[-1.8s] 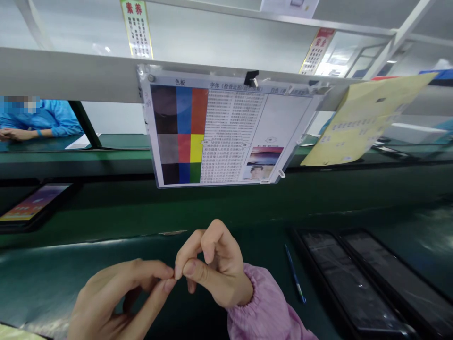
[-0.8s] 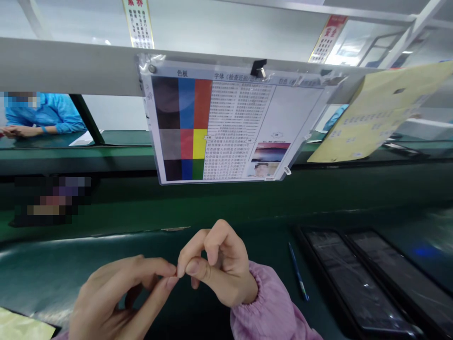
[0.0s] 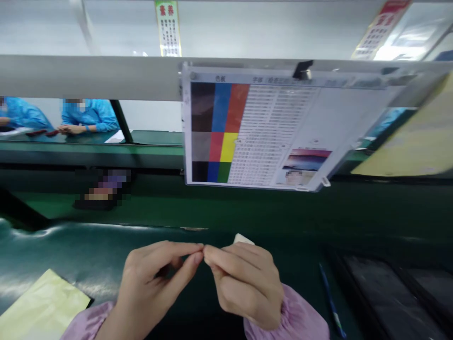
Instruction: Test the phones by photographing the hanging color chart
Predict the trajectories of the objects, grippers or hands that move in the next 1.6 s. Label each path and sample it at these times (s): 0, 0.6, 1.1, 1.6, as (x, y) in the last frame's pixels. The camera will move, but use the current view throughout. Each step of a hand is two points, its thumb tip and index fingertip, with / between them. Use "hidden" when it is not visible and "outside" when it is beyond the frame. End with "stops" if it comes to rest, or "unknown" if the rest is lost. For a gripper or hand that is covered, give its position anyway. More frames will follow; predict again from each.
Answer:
left hand: (194, 249)/(202, 248) (194, 235)/(203, 235) (195, 241)/(201, 239) (193, 249)/(199, 251)
right hand: (214, 268)/(216, 291) (210, 242)/(212, 269) (215, 249)/(223, 291) (218, 258)/(228, 300)

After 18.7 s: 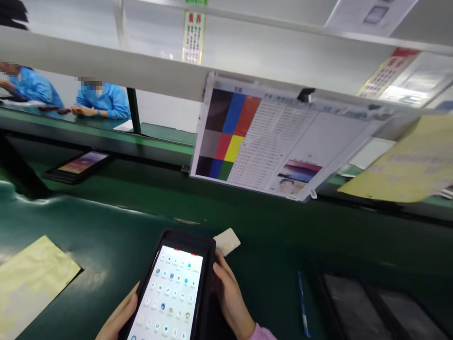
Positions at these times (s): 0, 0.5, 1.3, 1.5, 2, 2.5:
black-cased tablet with lit screen: (168, 295) (168, 316) (165, 315) stops
left hand: (136, 285)/(148, 280) (138, 294)/(142, 288) (138, 292)/(137, 288) stops
right hand: (214, 261)/(208, 247) (208, 279)/(206, 254) (208, 279)/(206, 256) (208, 279)/(205, 256) (202, 296)/(202, 253) (205, 295)/(203, 253)

